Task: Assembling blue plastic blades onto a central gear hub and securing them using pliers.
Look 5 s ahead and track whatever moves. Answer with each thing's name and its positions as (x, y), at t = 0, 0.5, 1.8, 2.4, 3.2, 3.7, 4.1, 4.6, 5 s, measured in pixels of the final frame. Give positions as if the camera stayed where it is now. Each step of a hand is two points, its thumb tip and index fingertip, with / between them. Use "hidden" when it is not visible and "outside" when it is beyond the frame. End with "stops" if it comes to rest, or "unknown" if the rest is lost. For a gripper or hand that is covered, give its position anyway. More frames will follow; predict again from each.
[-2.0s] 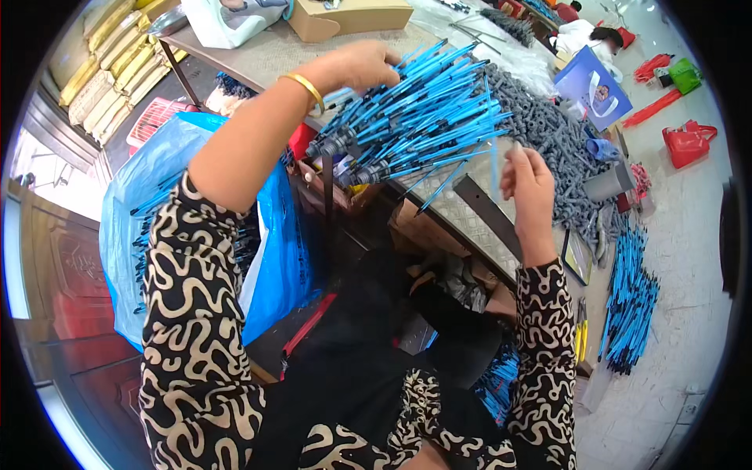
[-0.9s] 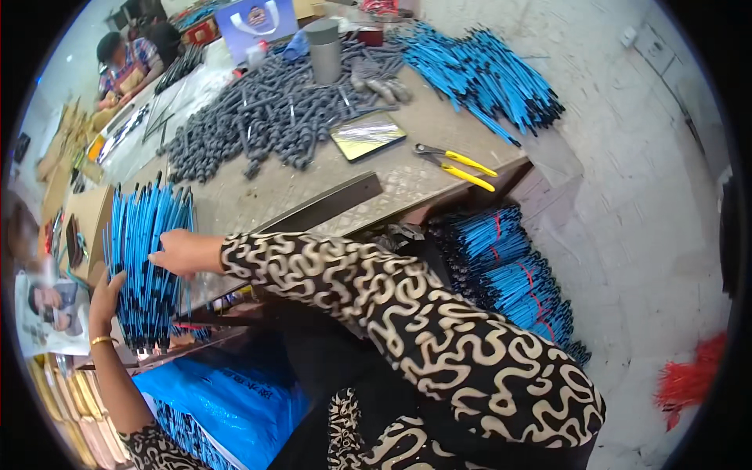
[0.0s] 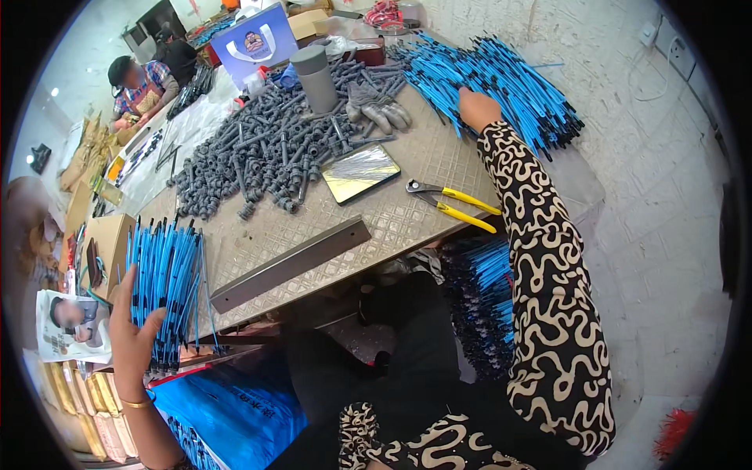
bundle of blue ribs with black joints: hidden (408, 142) (234, 356) (275, 308) (248, 328) (270, 328) (269, 323) (274, 312) (251, 353)
blue hinged rib: hidden hidden hidden (373, 160) (308, 322) (320, 305) (324, 286) (309, 281) hidden
left hand: (157, 317)/(131, 268) (221, 281)/(224, 259) (190, 351)/(204, 349) (248, 267)/(257, 227) (227, 295)/(218, 286) (237, 289)/(230, 290) (241, 283)/(232, 280) (223, 291)/(221, 271) (234, 373)/(250, 368)
right hand: (465, 103)/(470, 103) (476, 213)/(476, 213) (534, 137)/(542, 135) (458, 213)/(455, 197) (377, 341)/(392, 330) (386, 336)/(391, 324) (397, 320)/(391, 312) (396, 308)/(387, 273) (446, 111)/(453, 110)

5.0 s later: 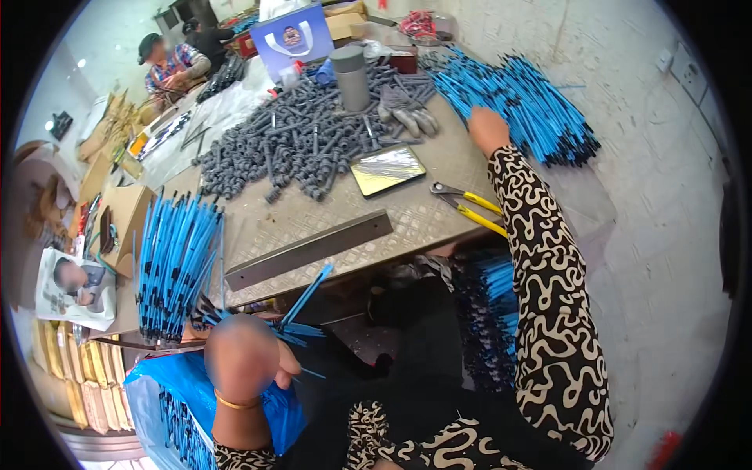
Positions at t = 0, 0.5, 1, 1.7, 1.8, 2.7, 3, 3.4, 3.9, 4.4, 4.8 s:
bundle of blue ribs with black joints: (264, 327) (261, 338) (227, 321) (257, 340) (260, 336) (271, 342) (277, 351) (275, 352) (282, 308) (259, 275) (292, 312)
blue hinged rib: hidden (480, 117) (283, 278) (287, 305) (290, 303) hidden hidden hidden hidden hidden hidden
blue hinged rib: hidden hidden hidden hidden hidden hidden hidden hidden (465, 140) (333, 242) (327, 281)
left hand: (244, 345)/(261, 342) (266, 370)/(283, 349) (221, 295)/(216, 263) (239, 307)/(232, 300) (238, 305)/(229, 298) (263, 358)/(272, 339) (288, 376)/(310, 360) (289, 360)/(307, 340) (283, 293)/(297, 277) (269, 251)/(266, 241) (256, 276)/(257, 265)
right hand: (471, 120)/(477, 119) (512, 135)/(510, 137) (408, 288)/(400, 279) (371, 343)/(385, 339) (372, 344)/(385, 340) (494, 144)/(495, 138) (497, 168)/(502, 160) (490, 161)/(496, 152) (487, 183)/(495, 177) (416, 295)/(419, 290) (416, 298)/(415, 277)

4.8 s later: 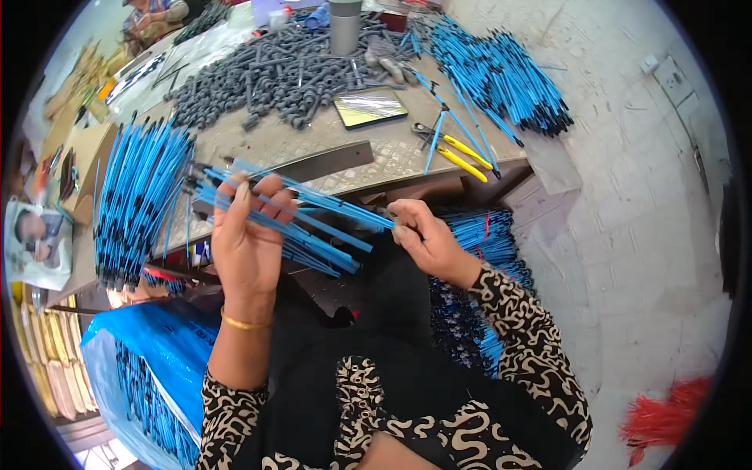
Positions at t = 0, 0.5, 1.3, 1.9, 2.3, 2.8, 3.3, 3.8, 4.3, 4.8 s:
bundle of blue ribs with black joints: (276, 229) (244, 248) (265, 221) (261, 263) (266, 260) (241, 228) (197, 270) (227, 260) (233, 257) (243, 269)
blue hinged rib: (452, 123) (484, 111) (292, 212) hidden hidden hidden hidden hidden hidden hidden
blue hinged rib: hidden hidden hidden (417, 40) (428, 17) (360, 53) (252, 228) (264, 266) (269, 246) hidden
left hand: (242, 185)/(244, 175) (238, 249)/(251, 230) (257, 194)/(252, 180) (264, 296)/(260, 291) (256, 307)/(268, 280) (232, 225)/(239, 188) (176, 255)/(177, 231) (201, 262)/(177, 233) (202, 261)/(196, 230) (197, 281)/(197, 254)
right hand: (400, 231)/(399, 210) (493, 140)/(501, 146) (380, 267)/(373, 255) (424, 54)/(430, 62) (430, 45)/(429, 48) (411, 128)/(415, 124) (350, 308)/(359, 289) (349, 306)/(356, 294) (352, 295)/(361, 283) (422, 150)/(420, 139)

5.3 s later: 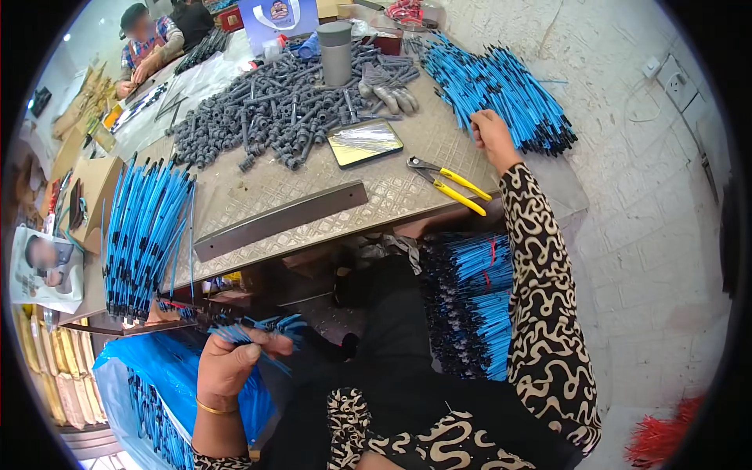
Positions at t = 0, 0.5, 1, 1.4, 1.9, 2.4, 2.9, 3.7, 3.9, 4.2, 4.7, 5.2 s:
bundle of blue ribs with black joints: (253, 333) (250, 293) (235, 292) (235, 285) (251, 283) (238, 323) (255, 397) (237, 401) (236, 385) (230, 328) (253, 266) (252, 253)
blue hinged rib: (464, 100) (380, 126) (270, 257) (278, 250) (280, 263) hidden hidden hidden hidden hidden hidden hidden
left hand: (257, 351)/(262, 336) (251, 285)/(251, 266) (228, 269)/(220, 260) (243, 266)/(232, 260) (236, 288)/(227, 269) (229, 338)/(232, 322) (250, 391)/(263, 379) (254, 371)/(287, 403) (265, 376)/(294, 405) (262, 334)/(291, 332) (272, 294)/(280, 278) (268, 275)/(274, 256)
right hand: (473, 115)/(472, 121) (425, 208)/(423, 194) (356, 290)/(348, 277) (358, 294)/(352, 282) (339, 315)/(332, 302) (336, 332)/(327, 310) (312, 388)/(259, 327) (323, 385)/(275, 334) (308, 357)/(258, 321) (285, 269)/(238, 274) (367, 136)/(372, 133) (369, 140)/(375, 135)

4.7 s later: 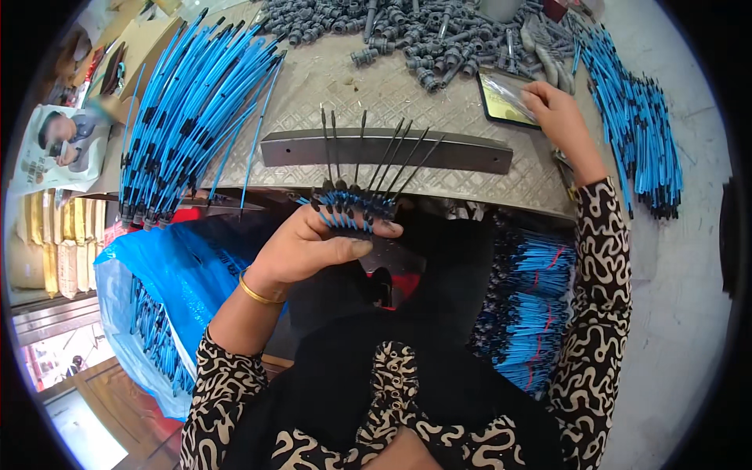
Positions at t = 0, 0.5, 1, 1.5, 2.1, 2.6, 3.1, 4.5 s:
bundle of blue ribs with black joints: (350, 206) (355, 187) (363, 180) (358, 182) (362, 183) (367, 185) (375, 198) (368, 204)
thin metal wire: hidden hidden (508, 84) (392, 169) (369, 192) (364, 198) (366, 185) hidden
left hand: (366, 252)/(384, 235) (369, 224)/(384, 201) (383, 194)/(394, 172) (376, 198)/(388, 178) (382, 207)/(394, 188) (387, 213)/(401, 192) (393, 217)/(407, 200) (393, 218)/(405, 208)
right hand: (518, 94)/(519, 91) (513, 96)/(519, 94) (520, 84)/(523, 82) (426, 181)/(416, 160) (420, 186)/(413, 169) (410, 197)/(413, 184) (413, 200)/(406, 177) (400, 206)/(385, 186)

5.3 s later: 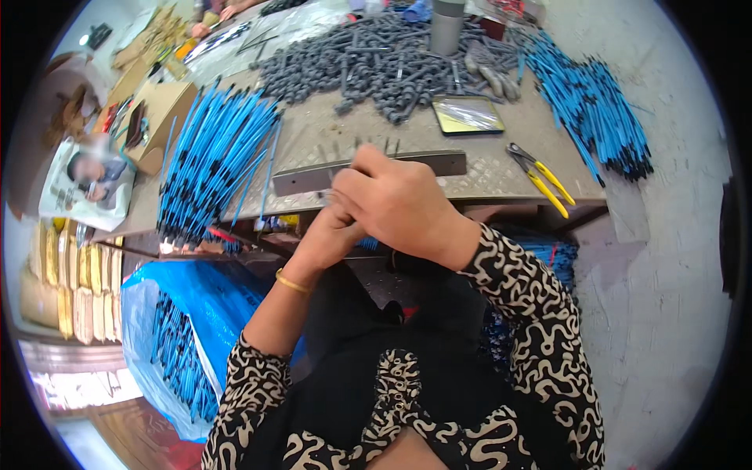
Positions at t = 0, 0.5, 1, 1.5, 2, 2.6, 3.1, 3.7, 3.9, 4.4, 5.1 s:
bundle of blue ribs with black joints: (358, 211) (348, 198) (351, 199) (355, 198) (354, 200) (355, 200) (359, 203) (361, 205) (360, 205) (356, 207) (360, 217)
thin metal wire: hidden (354, 187) (354, 185) (357, 180) (354, 186) (350, 195) (362, 205) (370, 215) (369, 216) (362, 210) (359, 216)
thin metal wire: hidden hidden hidden (451, 101) (381, 171) (370, 176) (360, 179) (354, 186) (352, 186) (347, 187) hidden
left hand: (375, 224)/(380, 218) (363, 220)/(373, 209) (363, 210)/(376, 204) (366, 212)/(376, 204) (367, 215)/(376, 207) (370, 225)/(381, 213) (372, 228)/(384, 217) (374, 236)/(385, 222) (372, 237)/(383, 223) (372, 237)/(385, 222) (377, 240)/(387, 229)
right hand: (350, 197)/(348, 191) (430, 104)/(436, 97) (465, 108)/(467, 107) (454, 98)/(459, 97) (403, 177)/(392, 168) (392, 181)/(386, 171) (382, 186)/(370, 168) (375, 192)/(359, 176) (372, 192)/(356, 177) (365, 190)/(349, 177) (351, 191)/(346, 183)

